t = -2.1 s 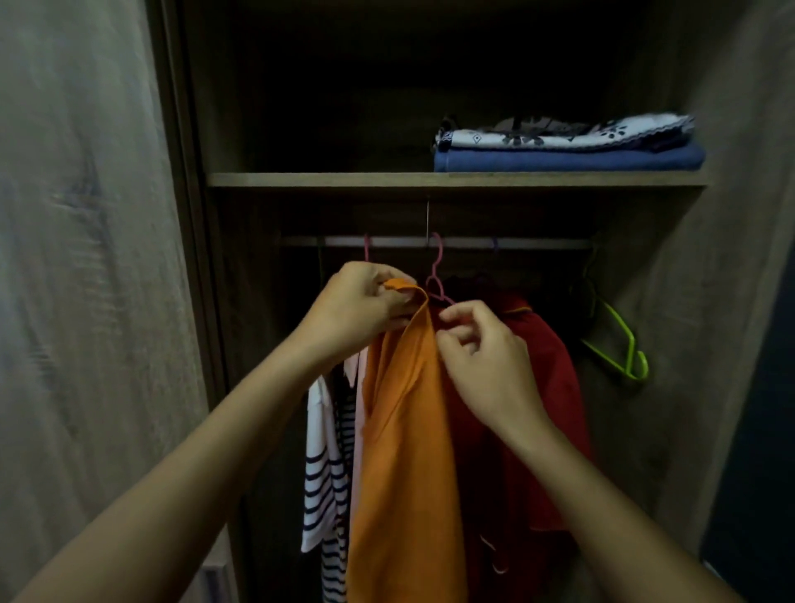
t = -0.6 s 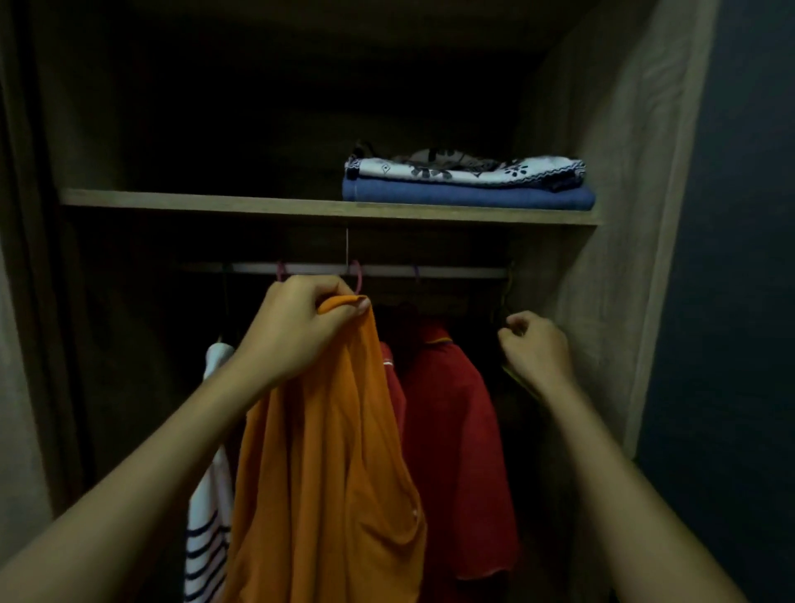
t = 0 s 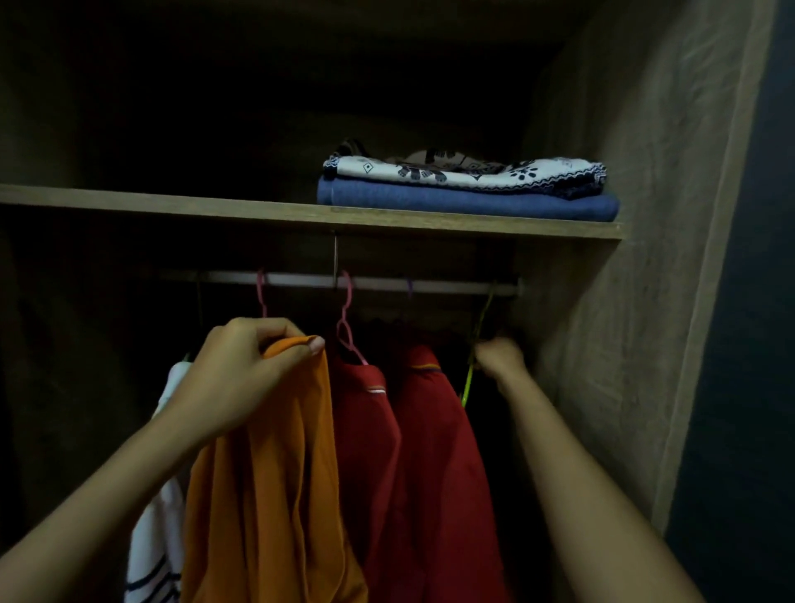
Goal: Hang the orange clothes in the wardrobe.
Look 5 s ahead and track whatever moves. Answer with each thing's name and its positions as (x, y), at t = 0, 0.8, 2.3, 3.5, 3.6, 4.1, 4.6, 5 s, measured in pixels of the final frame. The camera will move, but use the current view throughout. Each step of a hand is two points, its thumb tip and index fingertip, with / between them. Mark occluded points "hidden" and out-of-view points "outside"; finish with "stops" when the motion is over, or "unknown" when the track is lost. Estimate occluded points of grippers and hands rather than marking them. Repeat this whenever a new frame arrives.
orange shirt: (271, 485) (217, 560) outside outside outside outside outside outside
lime green hanger: (473, 354) (438, 370) (297, 505) (324, 482) (332, 489) (386, 507) (531, 473) (585, 445)
dark red shirt with orange-trimmed collar: (445, 479) (445, 479) (445, 479) (445, 479) (445, 479) (445, 479) (445, 479) (462, 524)
left hand: (322, 342)/(320, 356) (281, 356)/(277, 376) (22, 376)/(59, 396) (183, 564)/(209, 570) (234, 573)/(252, 595) (316, 575)/(332, 589) (414, 565)/(498, 525) (473, 413)/(505, 373)
right hand: (468, 340)/(470, 353) (432, 319)/(426, 342) (316, 448)/(309, 497) (334, 383)/(360, 451) (338, 389)/(365, 451) outside/(323, 601) (515, 567)/(490, 527) outside/(564, 535)

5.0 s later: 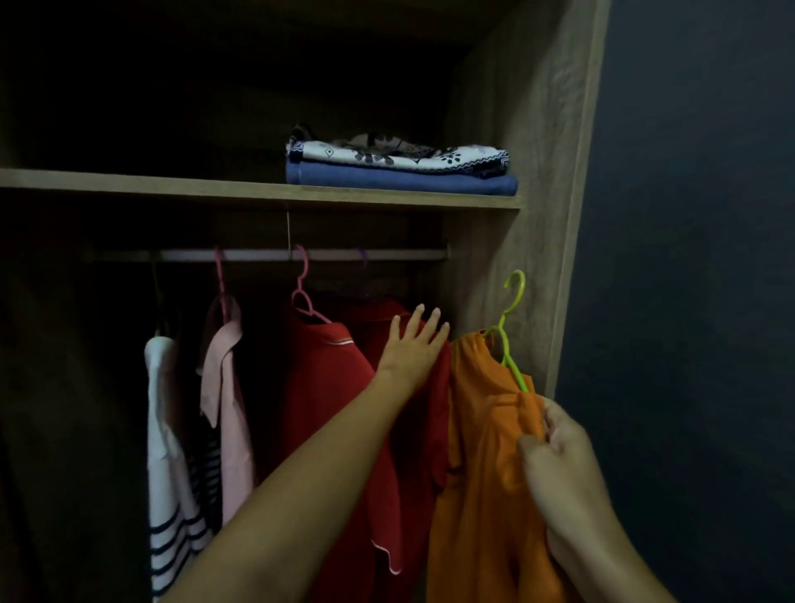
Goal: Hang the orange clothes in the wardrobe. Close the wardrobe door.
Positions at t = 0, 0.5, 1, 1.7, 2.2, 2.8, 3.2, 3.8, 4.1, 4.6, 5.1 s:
orange shirt: (484, 485) (493, 457) (484, 471) (469, 499) (409, 438) (418, 477) (418, 446) stops
lime green hanger: (503, 341) (503, 329) (480, 333) (456, 319) (397, 280) (405, 315) stops
dark red shirt with orange-trimmed collar: (420, 435) (418, 438) (406, 452) (379, 475) (350, 459) (355, 475) (341, 478) stops
left hand: (422, 351)/(444, 318) (423, 357)/(437, 316) (427, 354)/(402, 337) (371, 366)/(350, 315) (348, 369)/(346, 309) (344, 388)/(350, 325) (274, 398)/(273, 329) outside outside outside (56, 458)/(34, 384)
right hand: (519, 441)/(494, 400) (522, 423)/(500, 385) (507, 409)/(517, 355) (484, 392)/(492, 340) (404, 326)/(412, 289) (407, 385)/(422, 329) (335, 387)/(366, 336) outside outside outside/(5, 540) (91, 566)/(148, 519)

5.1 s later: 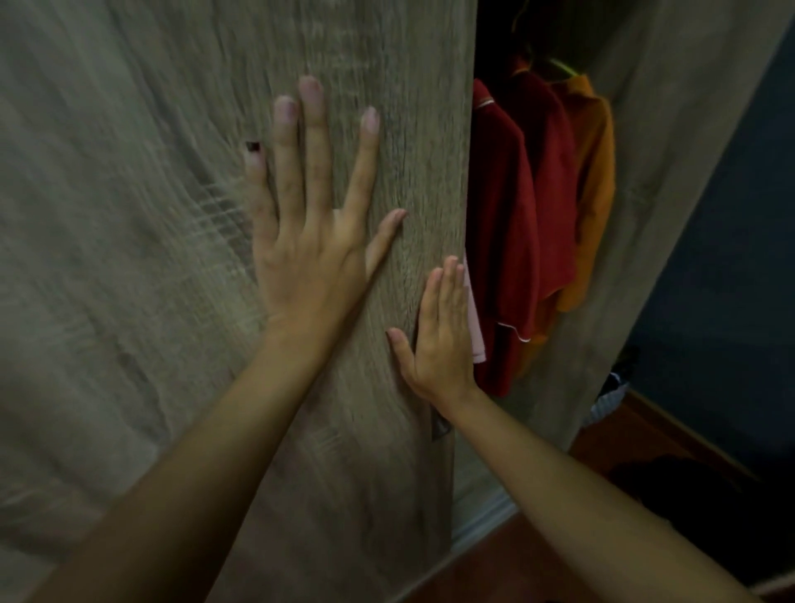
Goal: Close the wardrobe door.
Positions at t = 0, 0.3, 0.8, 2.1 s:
wooden sliding wardrobe door: (236, 298) (313, 237) (453, 164) (550, 174)
left hand: (400, 196)/(358, 110) (485, 174)/(468, 89) (606, 142)/(617, 67) (702, 113)/(711, 50)
right hand: (392, 318)/(448, 264) (459, 286)/(510, 238) (564, 243)/(604, 203) (635, 216)/(679, 175)

